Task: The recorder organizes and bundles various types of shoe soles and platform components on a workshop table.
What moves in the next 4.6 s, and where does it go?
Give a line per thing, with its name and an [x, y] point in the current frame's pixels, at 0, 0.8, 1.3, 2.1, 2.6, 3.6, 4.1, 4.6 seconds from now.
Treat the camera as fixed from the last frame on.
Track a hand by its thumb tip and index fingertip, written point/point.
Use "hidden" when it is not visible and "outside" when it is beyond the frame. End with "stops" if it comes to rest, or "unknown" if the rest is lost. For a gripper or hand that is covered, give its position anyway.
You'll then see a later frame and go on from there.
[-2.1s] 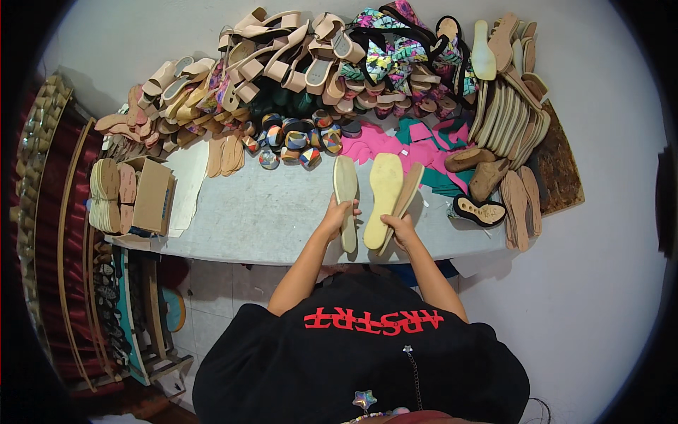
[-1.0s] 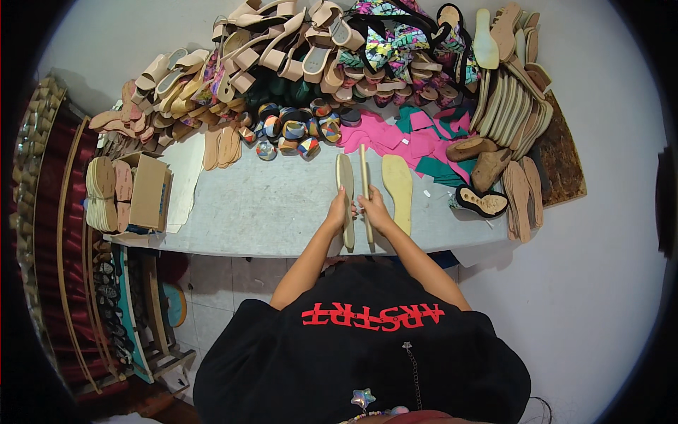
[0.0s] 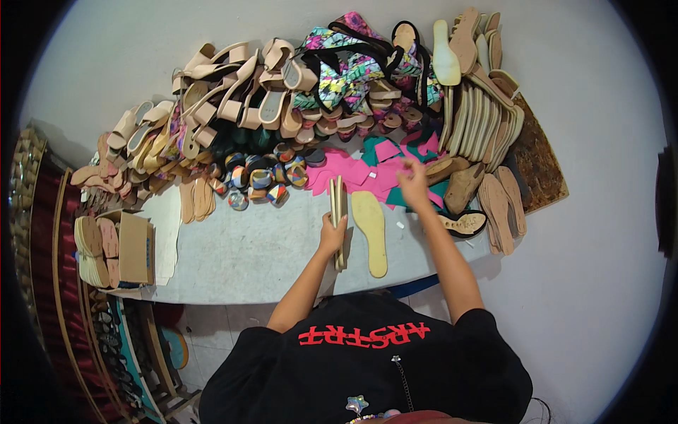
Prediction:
bunch of cream foam soles: [338, 220] [340, 210] [416, 110] [415, 117] [389, 115] [361, 226] [336, 228] [304, 236]
cream sole with tan backing: [342, 220] [345, 210] [422, 111] [422, 115] [395, 113] [364, 223] [341, 225] [307, 233]
glossy cream sole: [445, 54] [442, 52] [445, 46] [454, 115] [432, 110] [382, 220] stops
tan sole with cream face: [464, 40] [466, 37] [457, 38] [481, 66] [458, 53] [383, 179] [371, 195] [355, 216]
olive-beige sole: hidden hidden [473, 36] [473, 36] [459, 40] [431, 169] [390, 214] [332, 228]
left hand: [345, 216]/[335, 215] [350, 213]/[341, 211] [424, 132]/[417, 124] [432, 138]/[424, 127] [412, 142]/[396, 126] [375, 233]/[367, 229] [349, 233]/[346, 233] [316, 239]/[312, 236]
right hand: [397, 174]/[403, 162] [446, 78]/[472, 69] [454, 71]/[465, 70] [467, 84]/[472, 76] [453, 66]/[470, 69] [472, 133]/[475, 131] [388, 166]/[392, 160] [334, 193]/[344, 177]

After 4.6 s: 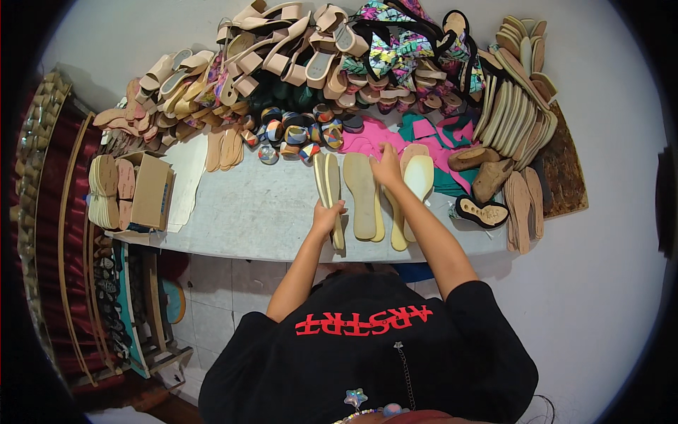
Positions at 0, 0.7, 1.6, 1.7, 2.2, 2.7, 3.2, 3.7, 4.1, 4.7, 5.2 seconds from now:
pale yellow insole: [397, 217] [397, 217] [397, 217] [397, 217] [397, 217] [397, 217] [397, 217] [397, 217] [397, 217] [400, 199] [364, 193]
glossy cream sole: [416, 185] [416, 185] [421, 191] [418, 185] [337, 202] stops
tan sole with cream face: [413, 155] [413, 155] [413, 155] [413, 155] [413, 155] [413, 155] [413, 155] [412, 180] [398, 176] [365, 195] hidden
left hand: [343, 203]/[339, 200] [340, 206]/[337, 204] [344, 205]/[340, 202] [342, 204]/[338, 202] [327, 197]/[336, 201] [331, 197]/[339, 206] [341, 202]/[343, 211] stops
right hand: [367, 160]/[380, 146] [361, 210]/[381, 190] [408, 203]/[431, 191] [408, 202]/[429, 191] [336, 210]/[344, 199] [335, 215]/[341, 204] [336, 219]/[341, 205] [408, 202]/[420, 189] [408, 195]/[408, 187] [395, 214]/[411, 198] [360, 204]/[377, 185]

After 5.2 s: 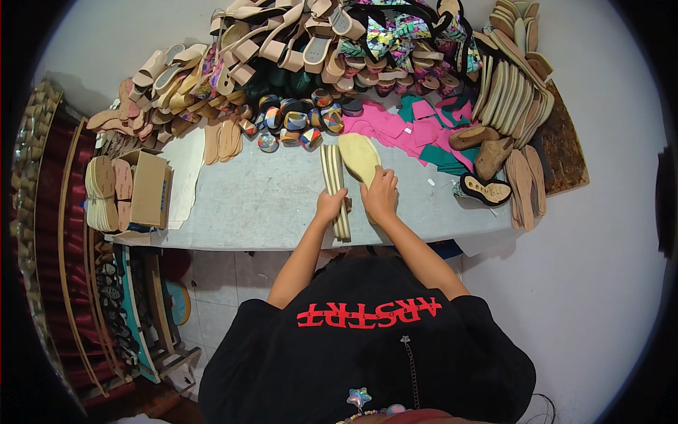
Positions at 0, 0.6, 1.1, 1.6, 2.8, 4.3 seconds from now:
bunch of cream foam soles: [336, 190] [337, 190] [335, 190] [368, 159] [443, 106] [408, 96]
glossy cream sole: [341, 188] [342, 187] [340, 187] [375, 157] [448, 107] [413, 95]
tan and pale cream sole: hidden [512, 53] [512, 53] [512, 53] [516, 50] [451, 70]
left hand: [346, 190]/[344, 195] [345, 190]/[344, 195] [344, 192]/[343, 196] [378, 163]/[376, 166] [454, 112]/[449, 116] [425, 117]/[422, 101]
right hand: [364, 187]/[380, 167] [368, 194]/[385, 171] [362, 199]/[385, 170] [411, 154]/[427, 142] [531, 72]/[539, 57] [509, 100]/[511, 97]

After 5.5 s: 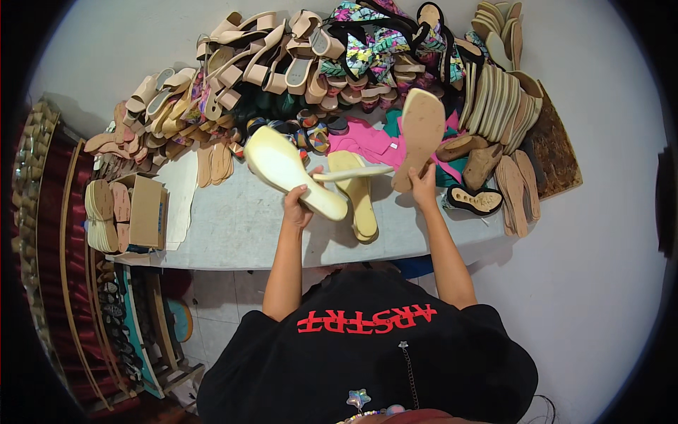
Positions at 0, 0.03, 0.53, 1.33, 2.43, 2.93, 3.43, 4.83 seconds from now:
bunch of cream foam soles: [293, 175] [296, 175] [334, 198] [319, 207] stops
glossy cream sole: [293, 175] [296, 175] [338, 196] [324, 204] hidden hidden hidden hidden
tan and pale cream sole: [353, 173] [354, 176] [372, 195] [372, 195] [325, 205] stops
tan square-toed sole: [418, 138] [421, 139] [411, 177] [412, 173] [410, 178] stops
left hand: [304, 187]/[316, 172] [307, 191]/[320, 176] [337, 216]/[347, 205] [333, 208]/[332, 213] [311, 198]/[327, 205] [314, 203]/[306, 194] [332, 207]/[307, 194] [339, 210]/[310, 193]
right hand: [411, 168]/[421, 156] [412, 169]/[422, 158] [399, 194]/[406, 194] [386, 193]/[421, 180] [324, 221]/[328, 201] [331, 221]/[334, 201] [333, 216]/[333, 204] [327, 189]/[328, 184]

